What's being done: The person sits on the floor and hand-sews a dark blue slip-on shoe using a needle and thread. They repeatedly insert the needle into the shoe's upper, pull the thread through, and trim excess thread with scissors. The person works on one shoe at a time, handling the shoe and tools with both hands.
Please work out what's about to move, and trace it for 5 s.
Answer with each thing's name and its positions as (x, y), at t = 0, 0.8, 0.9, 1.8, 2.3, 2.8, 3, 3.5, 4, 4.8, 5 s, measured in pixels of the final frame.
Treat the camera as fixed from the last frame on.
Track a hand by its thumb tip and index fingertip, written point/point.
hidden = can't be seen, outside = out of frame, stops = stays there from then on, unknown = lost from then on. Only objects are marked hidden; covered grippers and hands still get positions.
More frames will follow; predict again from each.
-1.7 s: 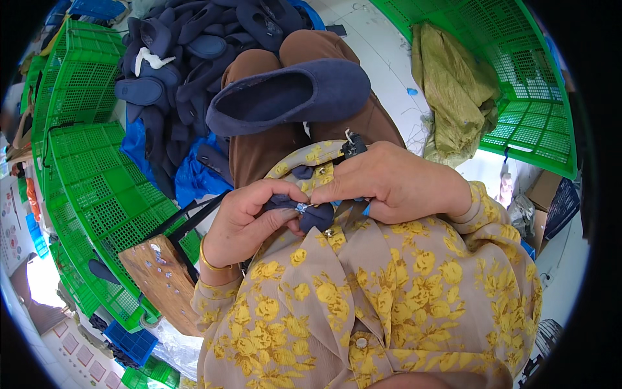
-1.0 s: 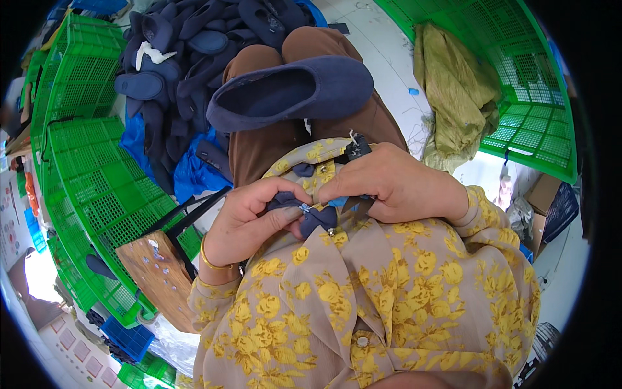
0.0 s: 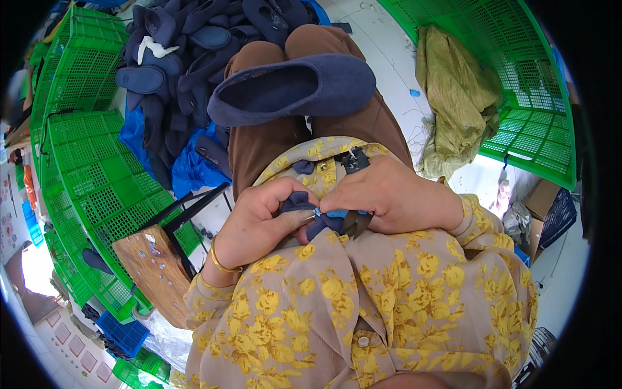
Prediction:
dark blue slip-on shoe: (293, 89) (293, 89) (293, 89) (293, 89) (293, 89) (293, 89) (293, 89) (295, 96) (303, 99) (306, 98) (307, 102)
dark blue fabric bow: (315, 214) (305, 177) (286, 166) (297, 157) (307, 162) (338, 123) (340, 117) (337, 92) (329, 94) (323, 103) (320, 104)
black thread snips: (356, 187) (386, 109) (363, 136) (366, 155) (532, 71) (420, 144) (400, 130) (368, 103) (362, 100) (375, 108) (425, 91)
sewing needle with thread: hidden hidden hidden hidden hidden hidden hidden hidden (336, 93) (353, 88) (350, 91)
left hand: (312, 214)/(315, 206) (299, 177)/(299, 166) (299, 169)/(299, 161) (311, 161)/(312, 155) (297, 156)/(298, 161) (326, 121)/(326, 133) (328, 110)/(331, 121) (319, 104)/(326, 98) (310, 105)/(314, 100) (316, 96)/(319, 98) (312, 102)/(319, 97)
right hand: (357, 213)/(329, 212) (344, 164)/(332, 144) (333, 175)/(319, 157) (336, 175)/(325, 161) (538, 74)/(532, 63) (387, 153)/(384, 121) (374, 137)/(362, 110) (348, 98)/(347, 97) (340, 99)/(340, 100) (358, 100)/(358, 99) (415, 94)/(411, 92)

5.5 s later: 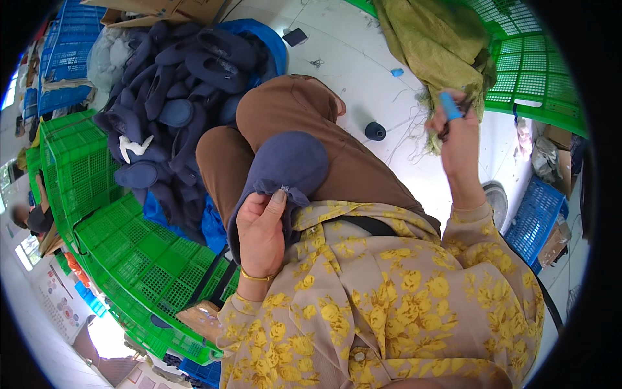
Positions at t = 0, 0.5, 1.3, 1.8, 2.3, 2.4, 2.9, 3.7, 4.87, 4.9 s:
dark blue slip-on shoe: (275, 179) (273, 180) (272, 179) (272, 178) (272, 178) (270, 179) (259, 187) (275, 182) (268, 185) (268, 186)
black thread snips: (464, 106) (330, 186) (325, 190) (320, 189) (317, 189) (319, 184) (313, 170) (366, 135) (317, 201) (316, 202)
sewing needle with thread: (300, 177) (295, 189) (292, 187) (291, 187) (291, 187) hidden hidden hidden hidden hidden
left hand: (279, 192)/(282, 183) (278, 196)/(281, 182) (277, 196)/(280, 183) (277, 196)/(283, 178) (279, 197)/(285, 181) (282, 198)/(288, 182) (285, 200)/(290, 194) (288, 199)/(292, 193) (296, 197)/(287, 198) (297, 197)/(288, 198)
right hand: (440, 103)/(437, 98) (316, 201)/(302, 188) (320, 201)/(303, 190) (320, 197)/(296, 183) (314, 195)/(298, 181) (306, 191)/(297, 176) (290, 172)/(285, 168) (350, 156)/(333, 148) (324, 206)/(325, 201) (324, 205)/(325, 200)

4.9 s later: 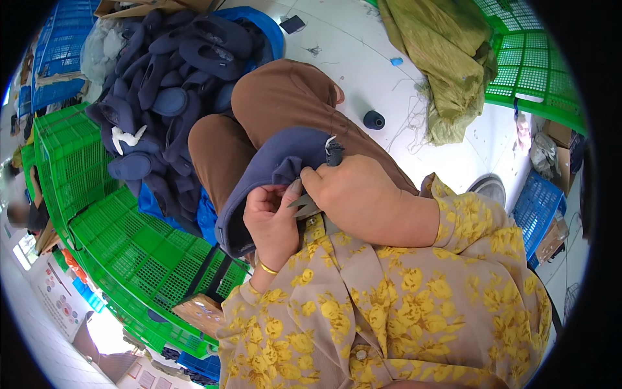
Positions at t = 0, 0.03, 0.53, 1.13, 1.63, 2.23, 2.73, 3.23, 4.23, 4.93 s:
dark blue slip-on shoe: (265, 173) (265, 174) (263, 170) (261, 169) (260, 170) (259, 173) (249, 181) (228, 182) (217, 198) (225, 187)
dark blue fabric bow: (290, 172) (290, 171) (300, 175) (305, 174) (300, 172) (302, 174) (295, 188) (287, 204) (255, 237) (263, 234)
black thread snips: (317, 190) (316, 190) (319, 167) (323, 155) (316, 156) (301, 148) (282, 179) (260, 164) (276, 217) (281, 215)
left hand: (295, 185)/(285, 186) (296, 185)/(286, 186) (290, 184)/(288, 181) (290, 179)/(298, 174) (289, 178)/(296, 176) (286, 187)/(290, 178) (291, 188)/(294, 173) (281, 209)/(263, 207) (257, 244)/(244, 237) (262, 239)/(252, 234)
right hand: (324, 195)/(325, 189) (324, 193)/(326, 188) (336, 165)/(311, 165) (333, 161)/(307, 165) (325, 158)/(305, 151) (312, 163)/(283, 147) (290, 193)/(271, 197) (242, 194)/(227, 196) (286, 216)/(259, 221) (288, 215)/(265, 223)

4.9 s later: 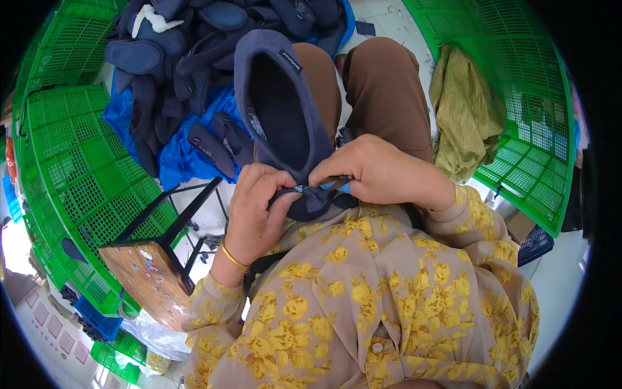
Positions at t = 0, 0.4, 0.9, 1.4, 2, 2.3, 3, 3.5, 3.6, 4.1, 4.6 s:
dark blue slip-on shoe: (283, 119) (288, 119) (290, 119) (294, 115) (290, 113) (291, 119) (296, 116) (297, 115) (297, 116) (293, 115) (281, 114)
dark blue fabric bow: (300, 192) (303, 191) (304, 192) (308, 198) (310, 189) (310, 185) (315, 181) (317, 180) (316, 179) (316, 182) (307, 189)
black thread snips: (339, 178) (336, 174) (334, 176) (322, 180) (331, 188) (426, 120) (360, 179) (346, 184) (340, 184) (344, 169) (318, 177)
sewing needle with thread: (308, 187) (308, 187) (308, 186) (328, 173) (363, 150) (386, 135) (323, 173) (323, 172) (321, 172) (315, 173) (296, 178)
left hand: (292, 197)/(288, 186) (295, 194)/(292, 183) (296, 193)/(295, 183) (301, 191)/(302, 179) (300, 187)/(301, 175) (303, 190)/(297, 183) (308, 188)/(304, 184) (307, 188)/(304, 184) (306, 188)/(303, 183) (304, 190)/(302, 184) (296, 193)/(295, 187)
right hand: (344, 182)/(314, 180) (341, 179)/(311, 180) (340, 178)/(312, 180) (338, 187)/(317, 181) (322, 195)/(314, 196) (414, 122)/(399, 115) (357, 182)/(339, 171) (346, 188)/(340, 179) (342, 189)/(337, 180) (343, 171)/(322, 167) (325, 173)/(298, 160)

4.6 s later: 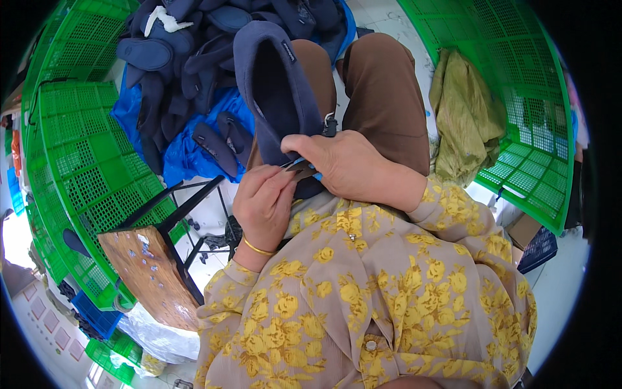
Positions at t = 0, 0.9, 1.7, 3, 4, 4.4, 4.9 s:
black thread snips: (312, 163) (404, 59) (344, 173) (327, 174) (319, 165) (314, 156) (311, 158)
right hand: (319, 161)/(293, 145) (379, 65)/(366, 60) (349, 176)/(321, 165) (327, 180)/(325, 171) (321, 176)/(313, 155) (312, 170)/(295, 154) (316, 173)/(304, 166)

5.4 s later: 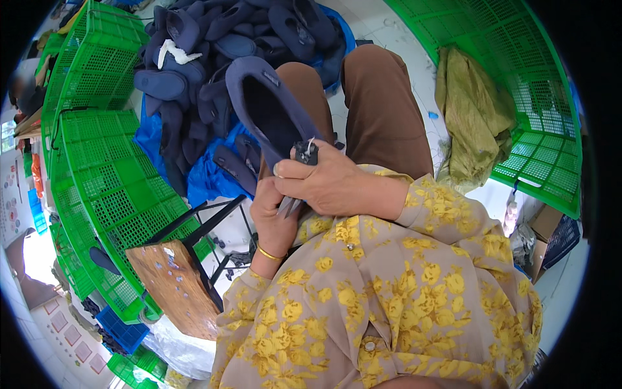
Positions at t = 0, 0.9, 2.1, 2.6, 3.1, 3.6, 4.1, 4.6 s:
dark blue slip-on shoe: (273, 119) (282, 128) (322, 151) (325, 152) (333, 150) (340, 147) (342, 144) (337, 148)
dark blue fabric bow: hidden (304, 179) (337, 111) (338, 120) (346, 122) (341, 122) stops
black thread snips: (297, 178) (467, 213) (495, 188) (420, 140) (425, 120) (422, 117) (455, 134) (385, 134)
sewing needle with thread: hidden hidden hidden hidden hidden (385, 105) (439, 121) (354, 124)
left hand: (303, 193)/(298, 186) (300, 186)/(294, 177) (317, 95)/(317, 101) (320, 98)/(317, 111) (339, 101)/(336, 111) (331, 100)/(331, 107) (331, 103)/(326, 102) (331, 109)/(332, 110)
right hand: (300, 188)/(282, 186) (510, 303)/(499, 307) (480, 185)/(475, 187) (403, 149)/(406, 129) (386, 111)/(402, 126) (392, 122)/(414, 134) (436, 124)/(438, 120) (372, 138)/(364, 131)

